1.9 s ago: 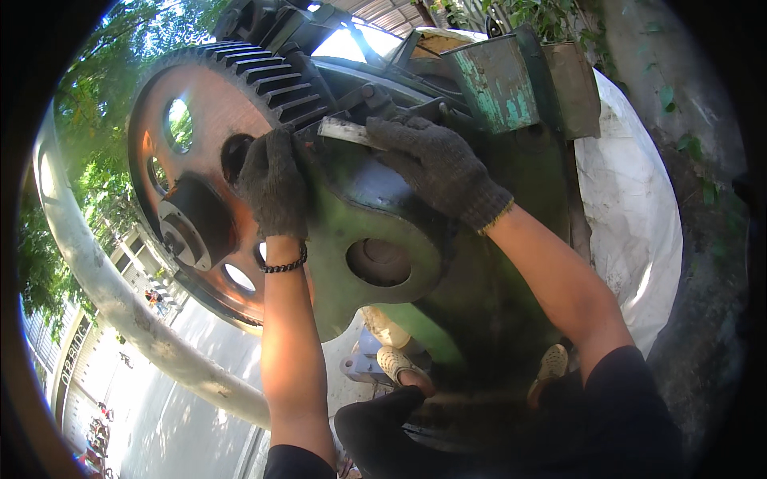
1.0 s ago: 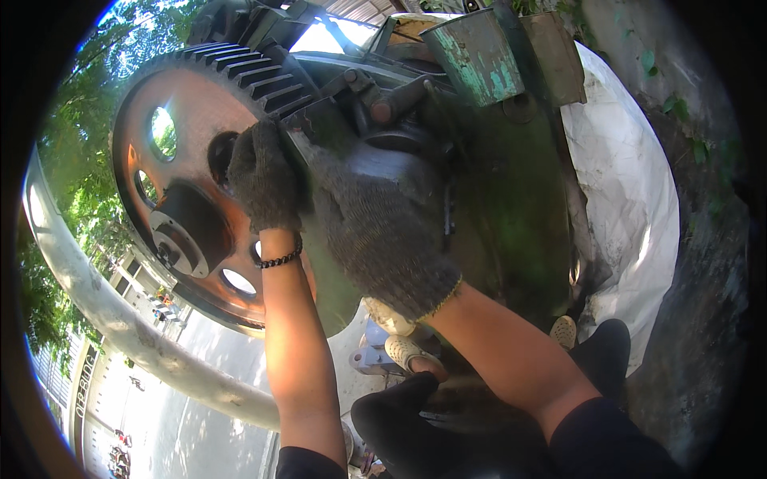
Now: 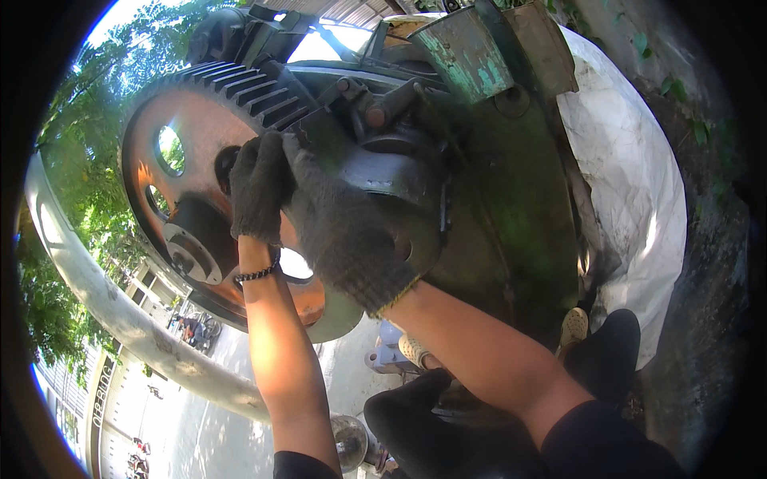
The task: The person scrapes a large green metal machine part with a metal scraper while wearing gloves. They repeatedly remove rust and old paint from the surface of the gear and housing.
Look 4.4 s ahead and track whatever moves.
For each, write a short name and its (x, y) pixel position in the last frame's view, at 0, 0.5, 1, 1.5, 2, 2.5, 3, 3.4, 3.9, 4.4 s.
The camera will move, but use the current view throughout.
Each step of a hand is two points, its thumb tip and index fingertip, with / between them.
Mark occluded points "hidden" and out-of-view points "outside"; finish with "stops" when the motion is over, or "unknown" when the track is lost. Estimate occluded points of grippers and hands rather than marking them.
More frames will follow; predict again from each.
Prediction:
flat metal scraper: (291, 144) (300, 140) (305, 153) (301, 144) (298, 138) (328, 166) (323, 134) (321, 136) (310, 146) (321, 153)
left hand: (278, 141)/(277, 136) (277, 137)/(281, 138) (288, 152)/(279, 137) (285, 152)/(278, 140) (293, 156)/(281, 135) (274, 158)/(262, 136) (336, 171)/(263, 155) (323, 162)/(263, 154) (311, 168)/(258, 156) (286, 177)/(282, 155)
right hand: (299, 212)/(298, 176) (301, 205)/(299, 156) (324, 207)/(309, 158) (316, 196)/(308, 162) (309, 186)/(302, 151) (363, 212)/(341, 158) (371, 126)/(321, 112) (361, 118)/(311, 113) (342, 131)/(306, 130) (366, 122)/(332, 128)

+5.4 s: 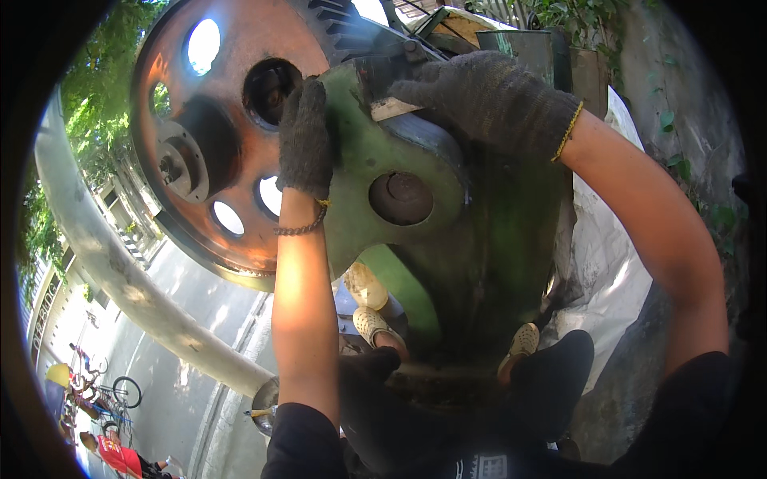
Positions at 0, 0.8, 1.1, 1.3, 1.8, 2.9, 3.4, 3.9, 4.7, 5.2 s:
flat metal scraper: (395, 108) (397, 112) (396, 118) (401, 118) (403, 122) (412, 127) (430, 128) (430, 134) (441, 144) (460, 154)
right hand: (436, 96)/(415, 93) (435, 97)/(393, 97) (436, 100)/(405, 100) (439, 98)/(404, 99) (441, 104)/(428, 104) (455, 105)/(417, 111) (483, 92)/(451, 94) (471, 116)/(449, 113) (476, 136)/(469, 138) (503, 151)/(474, 135)

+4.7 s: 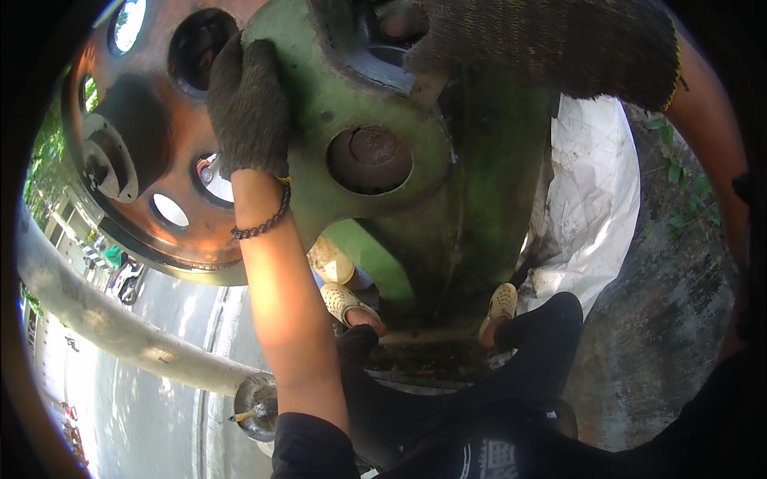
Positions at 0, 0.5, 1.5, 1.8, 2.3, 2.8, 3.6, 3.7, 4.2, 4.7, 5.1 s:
flat metal scraper: (429, 86) (447, 103) (453, 144) (445, 144) (426, 132) (420, 132) (406, 120) (392, 117) (387, 111) (400, 144) (503, 334)
left hand: (264, 45)/(243, 37) (257, 46)/(244, 38) (264, 50)/(251, 38) (268, 62)/(259, 61) (262, 120)/(269, 120) (262, 123)/(268, 122) (268, 125)/(271, 119) (271, 123)/(272, 117) (275, 126)/(274, 121) stops
right hand: (482, 75)/(468, 79) (504, 101)/(465, 79) (520, 177)/(479, 132) (498, 200)/(467, 143) (469, 193)/(438, 137) (466, 196)/(438, 139) (448, 187)/(412, 135) (438, 188)/(397, 134) (428, 180)/(385, 129) (440, 212)/(430, 151) (502, 352)/(500, 330)

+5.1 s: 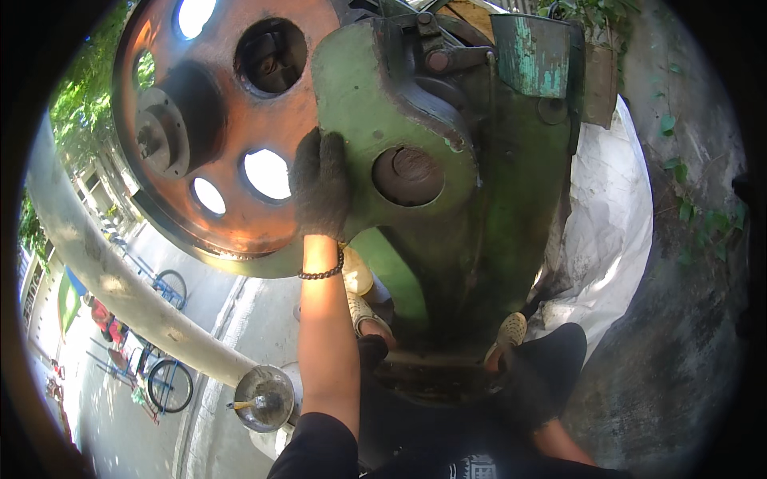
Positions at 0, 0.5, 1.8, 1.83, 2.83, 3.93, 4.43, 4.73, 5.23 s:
flat metal scraper: (508, 353) (460, 154) (384, 105) (377, 98) (382, 76) (378, 55) (376, 43) (382, 45) (347, 47)
left hand: (331, 139)/(327, 132) (332, 139)/(329, 133) (333, 148)/(326, 142) (334, 148)/(327, 144) (332, 141)/(331, 132) (333, 144)/(326, 136) (329, 143)/(327, 139) (331, 142)/(329, 135) (316, 150)/(316, 138)
right hand: (505, 370)/(505, 350) (499, 222)/(485, 174) (412, 163)/(402, 121) (405, 158)/(396, 114) (404, 137)/(396, 97) (399, 113)/(389, 78) (398, 102)/(388, 65) (403, 83)/(397, 60) (388, 81)/(361, 47)

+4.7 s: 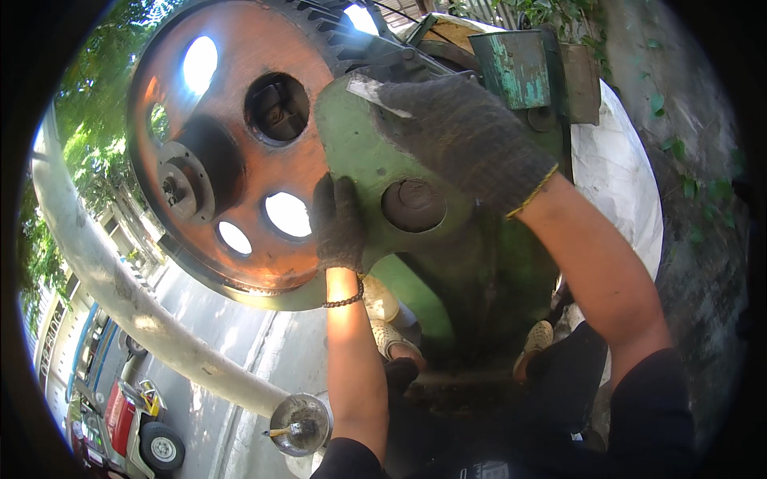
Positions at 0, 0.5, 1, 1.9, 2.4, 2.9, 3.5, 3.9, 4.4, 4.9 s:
flat metal scraper: (372, 92) (341, 99) (495, 369) hidden hidden (492, 339) (481, 205) (461, 188) (445, 181) (434, 176)
left hand: (342, 182)/(339, 175) (330, 191)/(328, 179) (431, 369)/(428, 354) (484, 377)/(484, 374) (485, 377)/(484, 374) (475, 383)/(473, 380) (341, 169)/(317, 162) (339, 170)/(328, 170) (342, 171)/(329, 169) (344, 170)/(331, 164)
right hand: (395, 124)/(387, 103) (382, 124)/(353, 97) (500, 385)/(497, 369) (521, 389)/(514, 386) (513, 379)/(509, 370) (503, 359)/(494, 343) (521, 238)/(503, 204) (516, 216)/(490, 192) (499, 224)/(474, 188) (493, 212)/(460, 180)

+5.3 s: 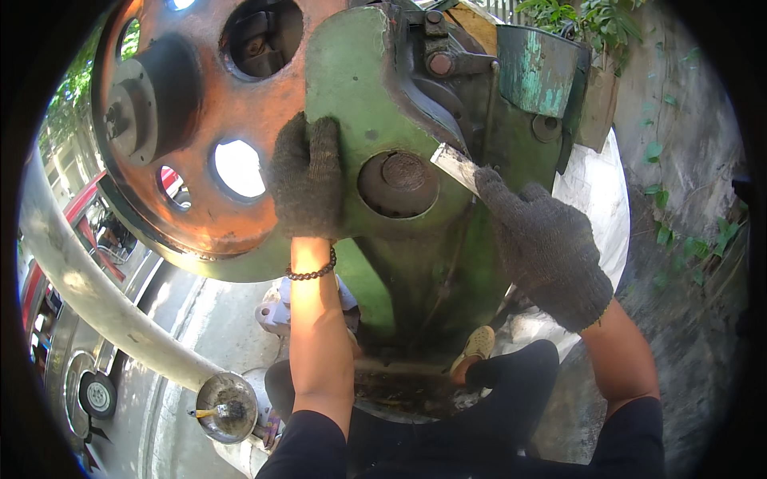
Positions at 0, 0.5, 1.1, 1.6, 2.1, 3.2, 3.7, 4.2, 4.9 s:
flat metal scraper: (458, 168) (452, 166) (443, 154) (469, 161) (453, 146) (477, 150) (457, 115) (443, 108) (429, 105)
left hand: (326, 126)/(307, 117) (325, 125)/(311, 121) (324, 126)/(311, 119) (323, 129)/(308, 122) (319, 130)/(309, 123) (309, 133)/(302, 130) stops
right hand: (509, 217)/(490, 177) (500, 221)/(480, 177) (495, 205)/(470, 161) (505, 220)/(488, 168) (514, 213)/(490, 164) (541, 195)/(507, 155) (506, 174)/(477, 125) (488, 165)/(463, 120) (463, 162)/(443, 112)

